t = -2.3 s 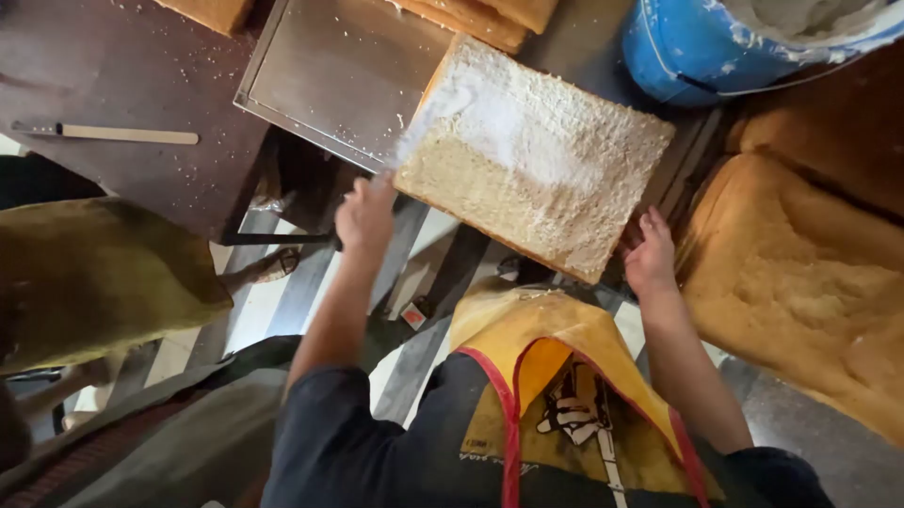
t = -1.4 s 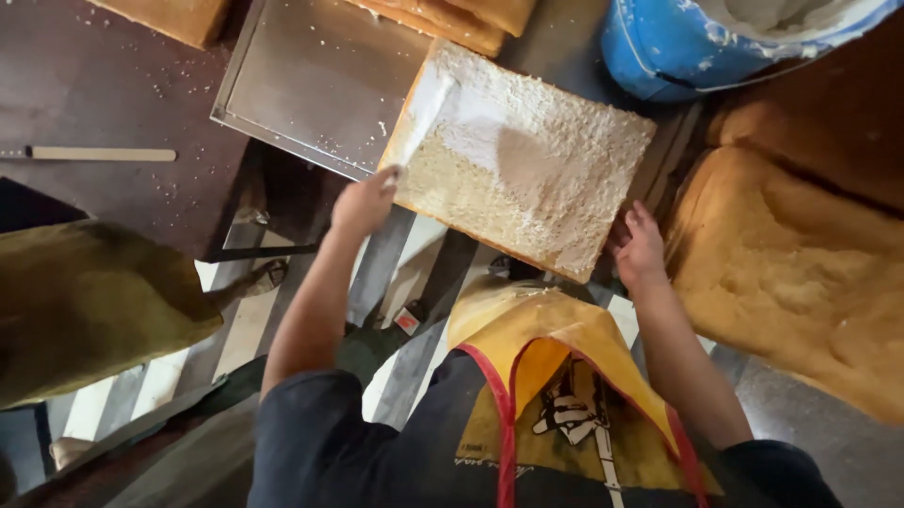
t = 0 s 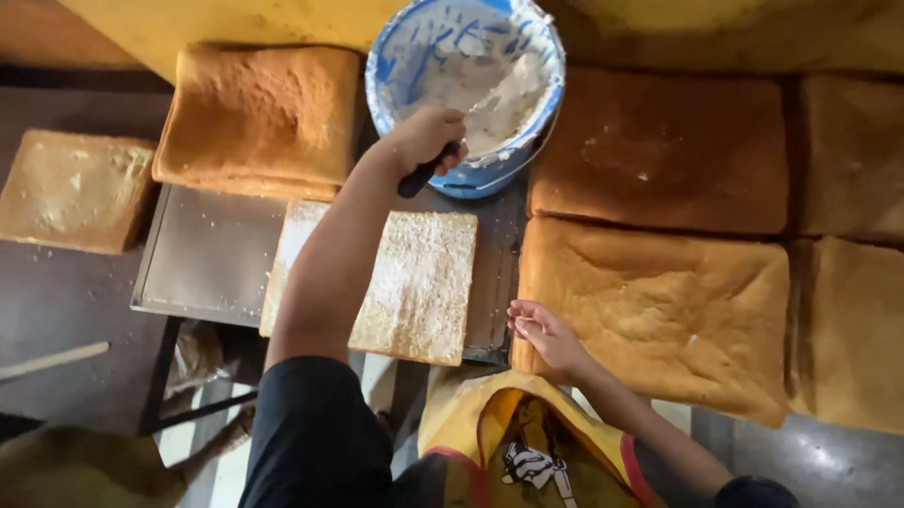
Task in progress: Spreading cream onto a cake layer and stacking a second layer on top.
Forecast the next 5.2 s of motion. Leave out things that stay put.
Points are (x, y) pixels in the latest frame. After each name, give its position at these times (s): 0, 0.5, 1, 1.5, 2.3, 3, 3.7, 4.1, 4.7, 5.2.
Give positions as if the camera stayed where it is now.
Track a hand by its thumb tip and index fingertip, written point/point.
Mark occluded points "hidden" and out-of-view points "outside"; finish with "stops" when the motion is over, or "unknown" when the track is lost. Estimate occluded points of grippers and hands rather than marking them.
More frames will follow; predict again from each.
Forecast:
black-handled icing spatula: (469, 116) (341, 274) (312, 345) (429, 351) (421, 153) (464, 120) (298, 304) (285, 337) (304, 337) (298, 343)
left hand: (464, 129)/(473, 130) (324, 353)/(322, 322) (304, 395)/(307, 374) (411, 396)/(421, 372) (385, 202)/(401, 174) (460, 121)/(464, 132) (298, 358)/(296, 335) (276, 380)/(283, 352) (290, 376)/(297, 356) (296, 378)/(293, 357)
right hand: (520, 324)/(513, 306) (519, 311)/(514, 297) (530, 319)/(531, 304) (552, 305)/(535, 305) (542, 312)/(534, 305) (543, 318)/(537, 305) (541, 326)/(534, 314) (533, 327)/(527, 317) (540, 330)/(534, 320) (542, 319)/(540, 308)

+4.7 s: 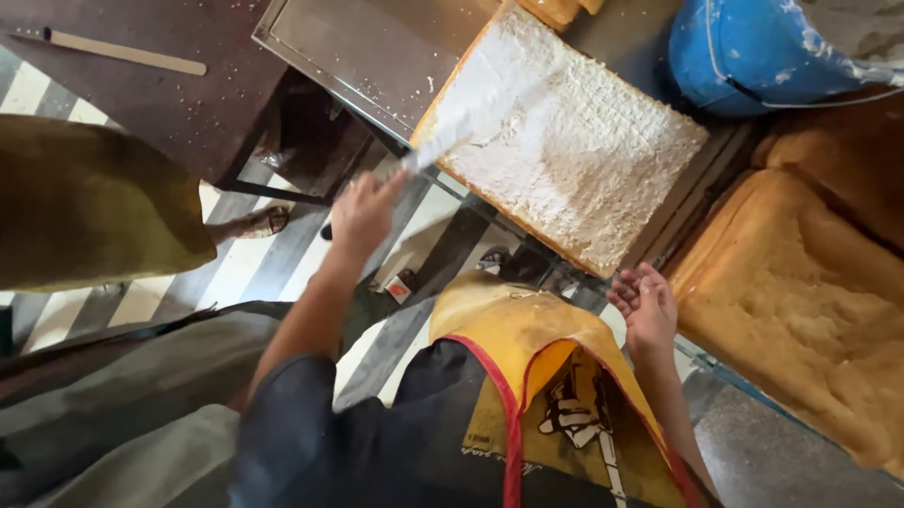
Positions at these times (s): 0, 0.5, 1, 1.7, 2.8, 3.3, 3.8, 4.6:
black-handled icing spatula: (420, 159) (407, 163) (550, 256) (554, 272) (454, 112) (478, 100) (492, 120) (572, 169)
left hand: (388, 192)/(404, 176) (390, 197)/(395, 174) (515, 276)/(526, 264) (519, 293)/(530, 281) (456, 151)/(455, 134) (460, 132)/(471, 116) (478, 155)/(480, 140) (554, 196)/(562, 177)
right hand: (647, 280)/(642, 267) (650, 270)/(650, 258) (632, 273)/(634, 259) (638, 270)/(637, 259) (632, 295)/(633, 271) (640, 295)/(642, 274) (638, 293)/(640, 272) (631, 287)/(631, 265)

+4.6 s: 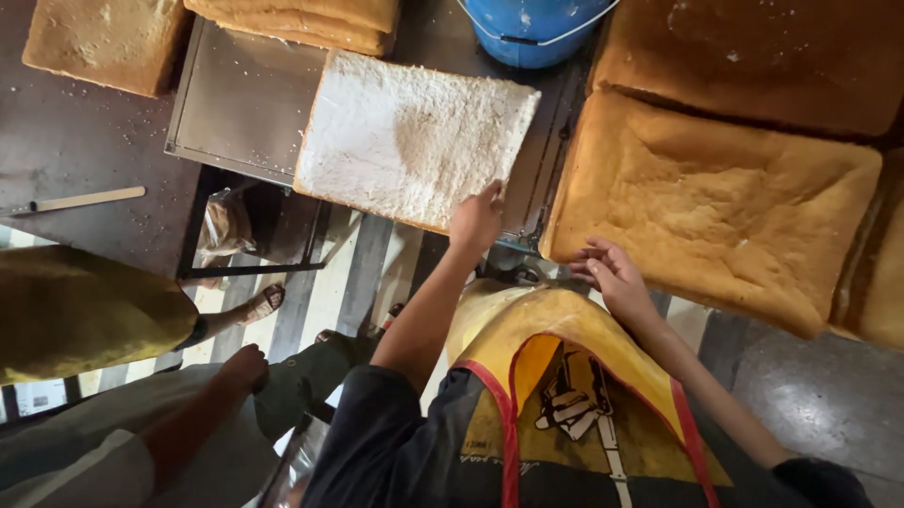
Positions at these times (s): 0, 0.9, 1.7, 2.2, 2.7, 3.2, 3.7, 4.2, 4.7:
black-handled icing spatula: (503, 172) (477, 233) (440, 210) (404, 178) (370, 231) (438, 249) (279, 220) (318, 172) (330, 156)
left hand: (495, 201)/(497, 182) (466, 277)/(464, 260) (457, 256)/(446, 235) (432, 223)/(414, 207) (386, 247)/(373, 235) (429, 281)/(435, 263) (283, 254)/(281, 233) (300, 202)/(317, 181) (308, 195)/(326, 167)
right hand: (592, 261)/(587, 241) (589, 245)/(582, 225) (600, 244)/(592, 225) (588, 237)/(578, 220) (591, 241)/(581, 224) (566, 245)/(557, 230) (573, 251)/(565, 236) (574, 258)/(567, 242) (569, 265)/(566, 248)

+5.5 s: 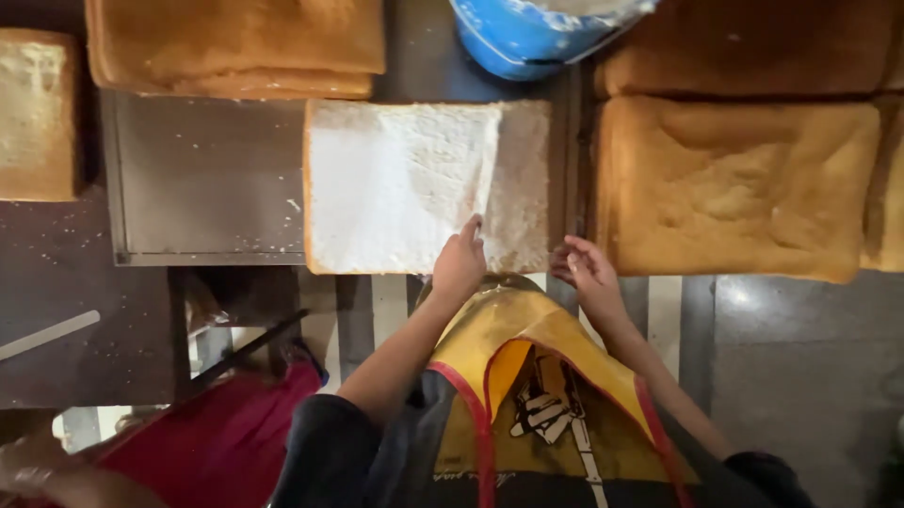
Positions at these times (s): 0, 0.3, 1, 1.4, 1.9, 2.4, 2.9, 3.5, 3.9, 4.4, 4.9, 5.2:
black-handled icing spatula: (482, 198) (478, 233) (436, 293) (412, 295) (274, 263) (576, 35) (581, 17) outside outside stops
golden-brown sponge cake layer: (237, 35) (237, 35) (237, 35) (237, 35) (237, 35) (237, 35) (237, 35) (247, 6) (324, 1) (433, 104) (446, 171) (442, 169)
left hand: (477, 243)/(476, 218) (459, 275)/(465, 253) (405, 338)/(417, 321) (395, 335)/(395, 330) (279, 309)/(268, 287) (532, 40)/(568, 41) (314, 189)/(320, 178) (237, 94)/(243, 99) (209, 61)/(196, 30) (259, 134)/(260, 79) (315, 238)/(308, 215) (324, 173)/(313, 163)
right hand: (572, 259)/(567, 242) (578, 259)/(571, 242) (543, 252)/(537, 236) (542, 248)/(534, 237) (551, 247)/(541, 234) (552, 239)/(540, 227) (525, 159)/(519, 148) (417, 13)/(421, 8) outside (544, 78)/(545, 55) (535, 206)/(533, 200) (531, 161)/(529, 158)

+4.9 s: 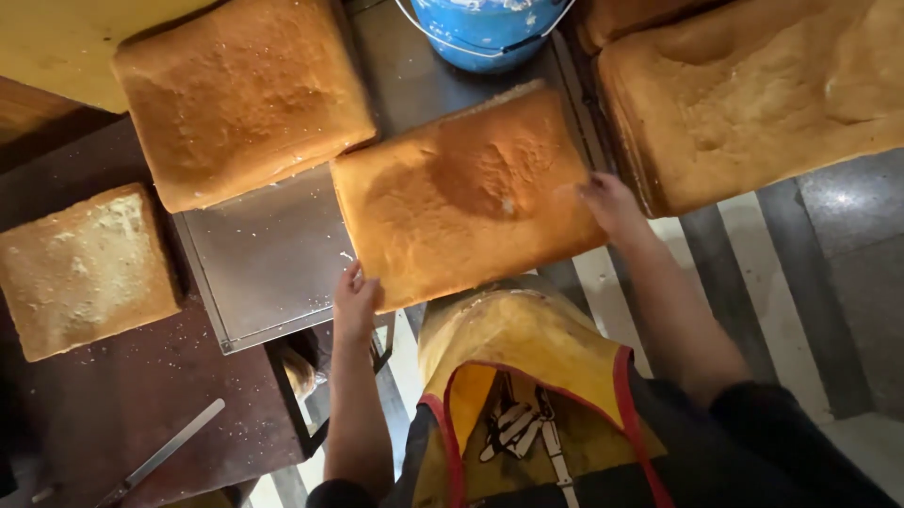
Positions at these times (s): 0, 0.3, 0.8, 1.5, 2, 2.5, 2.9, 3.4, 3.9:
golden-brown sponge cake layer: (466, 195) (464, 193) (455, 189) (457, 189) (453, 191) (446, 193) (442, 189) (472, 164) (475, 157)
left hand: (374, 280)/(364, 260) (367, 217)/(357, 211) (358, 222)/(338, 208) (371, 229)/(363, 219) (368, 230)/(358, 221) (390, 227)/(376, 222) (372, 245)/(366, 239) (368, 249)/(362, 243) (374, 259)/(361, 253)
right hand: (579, 188)/(577, 182) (561, 145)/(560, 142) (572, 135)/(580, 122) (578, 137)/(594, 120) (574, 128)/(587, 116) (588, 162)/(584, 159) (575, 158)/(584, 153) (591, 175)/(587, 170) (588, 206)/(599, 198)

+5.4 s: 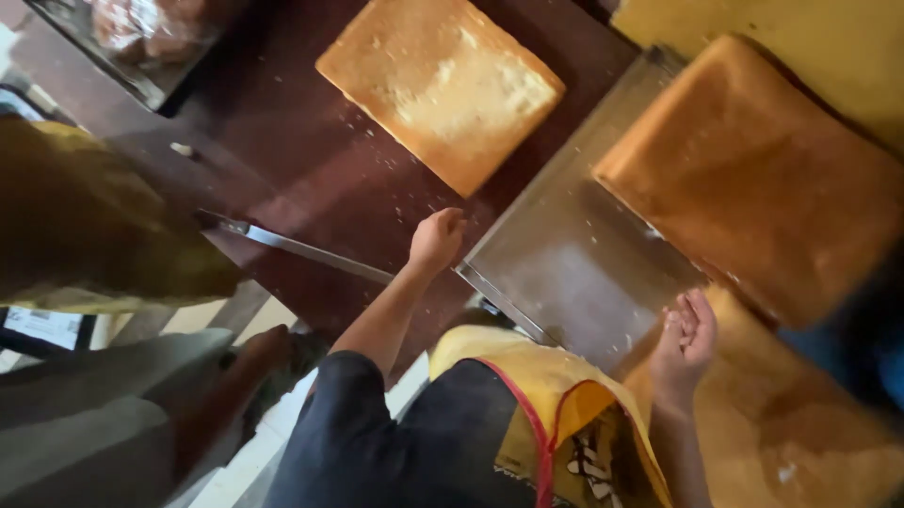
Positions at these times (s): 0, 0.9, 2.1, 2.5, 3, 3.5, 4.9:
sponge cake layer with pale patches: (441, 85) (478, 56) outside (661, 304) (666, 282) (759, 377) (737, 407)
left hand: (465, 222)/(461, 212) (431, 18)/outside outside (671, 242)/(680, 220) (714, 297)/(716, 296) (796, 304)/(791, 316) (684, 319)/(699, 306)
right hand: (674, 315)/(696, 294) (562, 87)/(582, 59) outside (730, 334)/(709, 300) (744, 384)/(747, 351) (752, 501)/(744, 463) (758, 477)/(773, 467)

